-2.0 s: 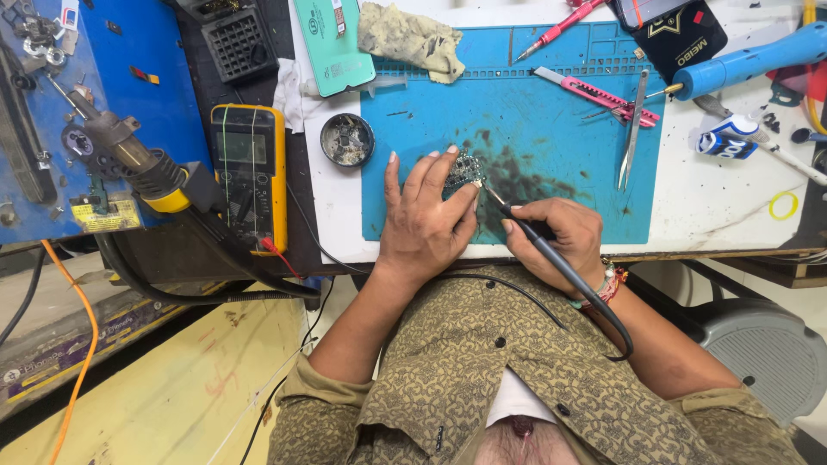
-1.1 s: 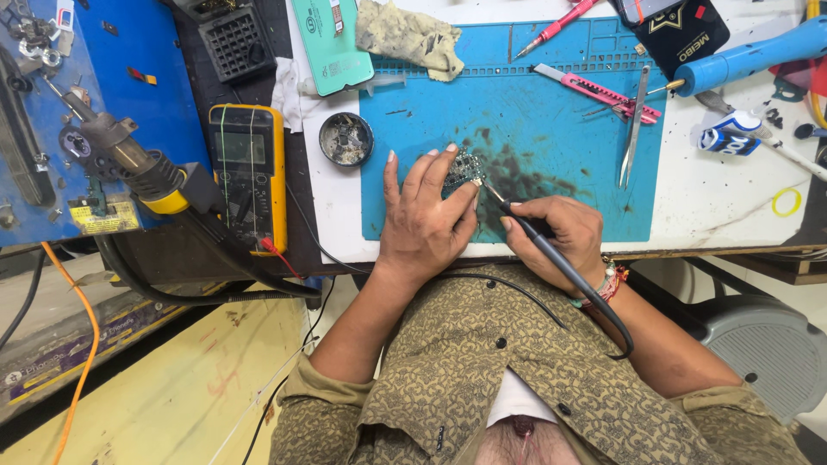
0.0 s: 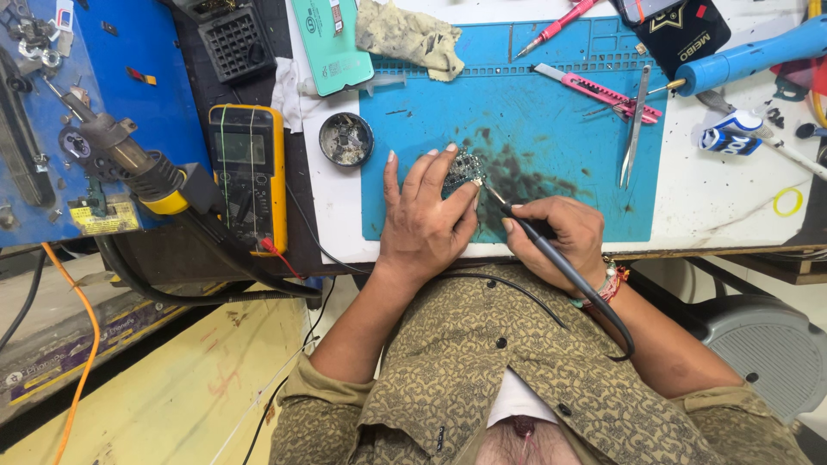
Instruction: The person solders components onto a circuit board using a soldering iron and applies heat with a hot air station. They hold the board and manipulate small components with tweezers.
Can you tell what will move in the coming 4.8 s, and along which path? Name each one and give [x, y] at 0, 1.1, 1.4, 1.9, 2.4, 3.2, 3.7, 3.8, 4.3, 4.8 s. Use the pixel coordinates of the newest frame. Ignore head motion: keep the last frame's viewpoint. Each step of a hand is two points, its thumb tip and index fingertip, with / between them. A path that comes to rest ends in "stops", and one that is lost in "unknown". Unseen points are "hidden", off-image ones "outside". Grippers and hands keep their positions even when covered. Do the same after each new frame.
black soldering iron: [543, 244] [544, 246] [544, 246] [546, 246] [638, 213] [583, 236] [526, 215] [507, 203] [502, 190] [503, 171]
small circuit board: [463, 171] [462, 170] [462, 170] [462, 169] [465, 174] [464, 177] [464, 177] [464, 177] [460, 180] [484, 163]
metal tweezers: [636, 125] [636, 125] [636, 125] [636, 125] [636, 125] [524, 222] [348, 196] [348, 204] [355, 212] [360, 211]
left hand: [474, 202]/[473, 185] [474, 202]/[473, 185] [474, 202]/[473, 185] [474, 203]/[473, 182] [472, 203]/[446, 149] [516, 232]/[511, 188] [358, 197]/[375, 185] [354, 203]/[372, 189] [370, 210]/[380, 195] [380, 207]/[377, 190]
right hand: [507, 223]/[519, 211] [509, 223]/[523, 212] [508, 223]/[521, 212] [515, 224]/[527, 213] [600, 172]/[619, 158] [537, 215]/[560, 190] [478, 211]/[501, 168] [455, 222]/[492, 155] [453, 205]/[495, 139] [459, 187]/[501, 124]

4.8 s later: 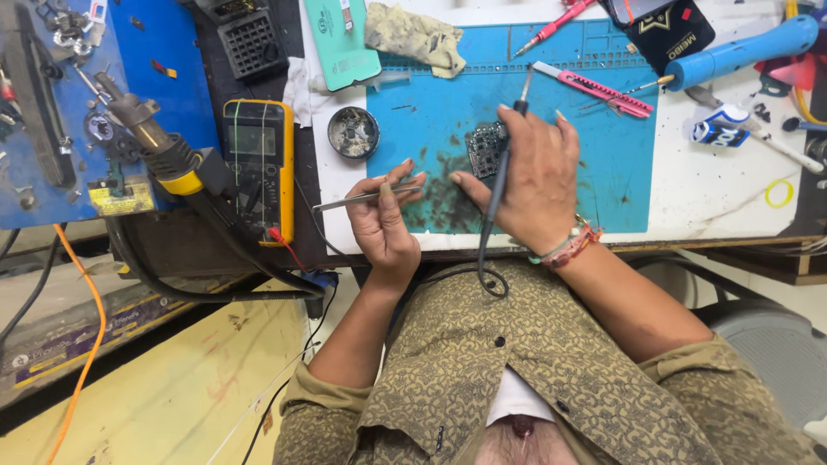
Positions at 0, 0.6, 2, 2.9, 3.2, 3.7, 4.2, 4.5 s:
black soldering iron: [505, 158] [510, 181] [530, 201] stops
metal tweezers: [368, 196] [399, 195] [427, 156] stops
left hand: [387, 194]/[384, 178] [417, 183]/[419, 162] [450, 149]/[449, 140] stops
right hand: [463, 174]/[504, 112] [475, 176]/[485, 129] [499, 184]/[509, 169] stops

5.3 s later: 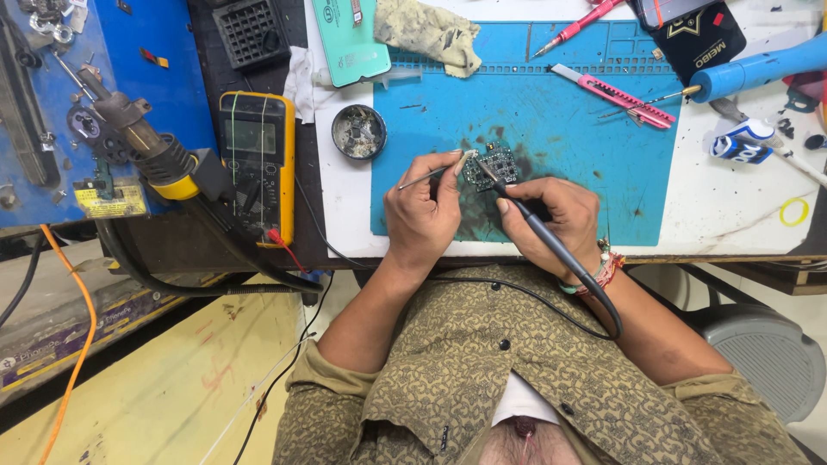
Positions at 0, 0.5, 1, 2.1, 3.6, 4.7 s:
black soldering iron: [531, 218] [532, 218] [532, 218] [533, 218] [556, 210] [556, 201]
small circuit board: [490, 169] [490, 169] [490, 169] [490, 169] [491, 167] [491, 147]
metal tweezers: [432, 173] [433, 173] [433, 173] [432, 173] [424, 171] [420, 190]
left hand: [458, 164]/[454, 156] [457, 164]/[453, 156] [457, 165]/[455, 157] [458, 164]/[454, 159] [455, 161]/[451, 154] [445, 179]/[445, 153]
right hand: [503, 202]/[514, 191] [503, 201]/[514, 190] [503, 200]/[515, 191] [504, 200]/[515, 189] [517, 185]/[526, 164] [521, 189]/[532, 145]

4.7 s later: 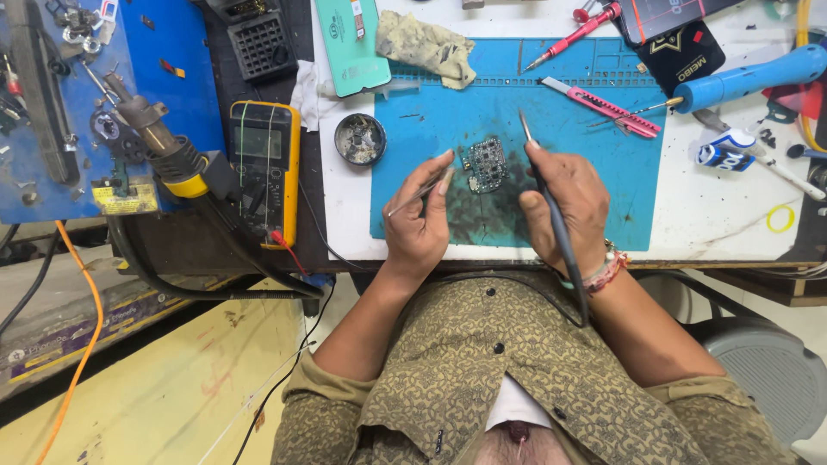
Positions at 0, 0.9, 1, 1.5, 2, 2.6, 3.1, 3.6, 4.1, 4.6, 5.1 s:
black soldering iron: [550, 203] [554, 219] [554, 235] [537, 239] stops
metal tweezers: [420, 192] [427, 190] [432, 189] [438, 189] stops
left hand: [444, 182]/[445, 157] [453, 183]/[454, 172] [457, 181]/[458, 171] stops
right hand: [517, 191]/[527, 149] [527, 201]/[530, 168] [528, 215]/[531, 187] [508, 222]/[520, 209] stops

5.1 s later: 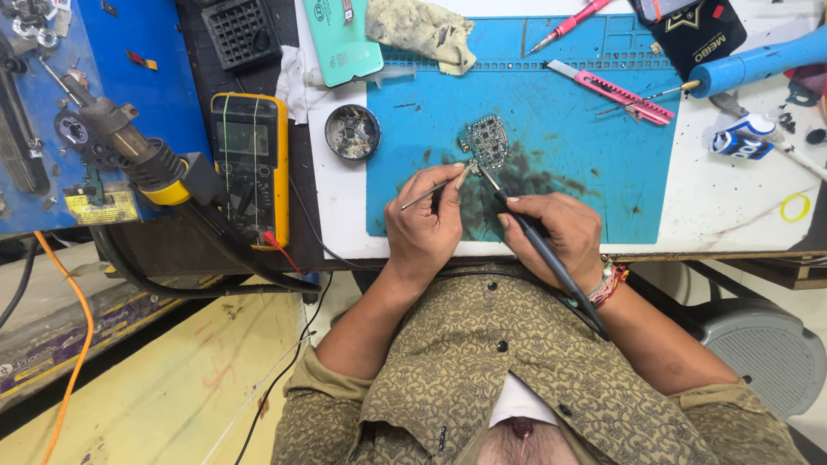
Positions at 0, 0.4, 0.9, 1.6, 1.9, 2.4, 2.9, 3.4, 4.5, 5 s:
right hand: [503, 218]/[515, 202] [503, 218]/[513, 203] [502, 218]/[512, 204] [505, 232]/[492, 219] [505, 232]/[493, 220] [503, 222]/[505, 209] [504, 221]/[505, 208] [505, 221]/[504, 208] [507, 222]/[512, 213] [507, 223]/[512, 213]

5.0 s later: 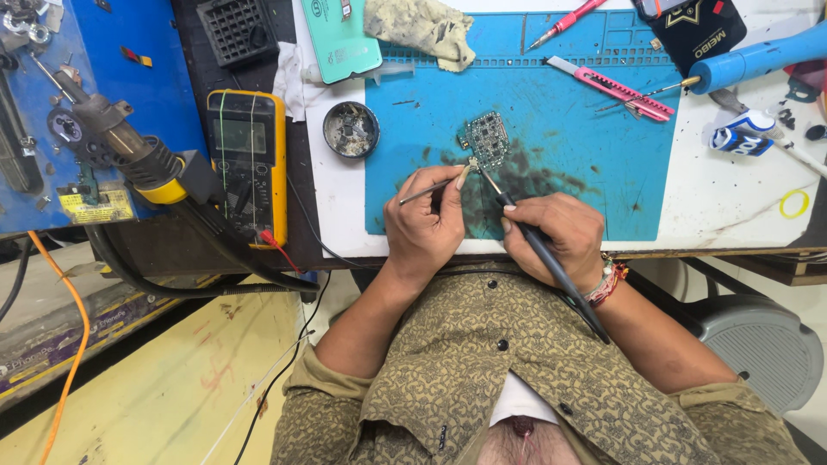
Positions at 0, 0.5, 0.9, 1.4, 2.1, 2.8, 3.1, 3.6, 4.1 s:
black soldering iron: [532, 236] [535, 237] [538, 238] [537, 191] [505, 184] [559, 230] [543, 229] stops
small circuit board: [485, 138] [485, 138] [485, 138] [485, 138] [468, 144] stops
metal tweezers: [434, 185] [434, 185] [434, 185] [418, 185] [418, 187] [448, 191] stops

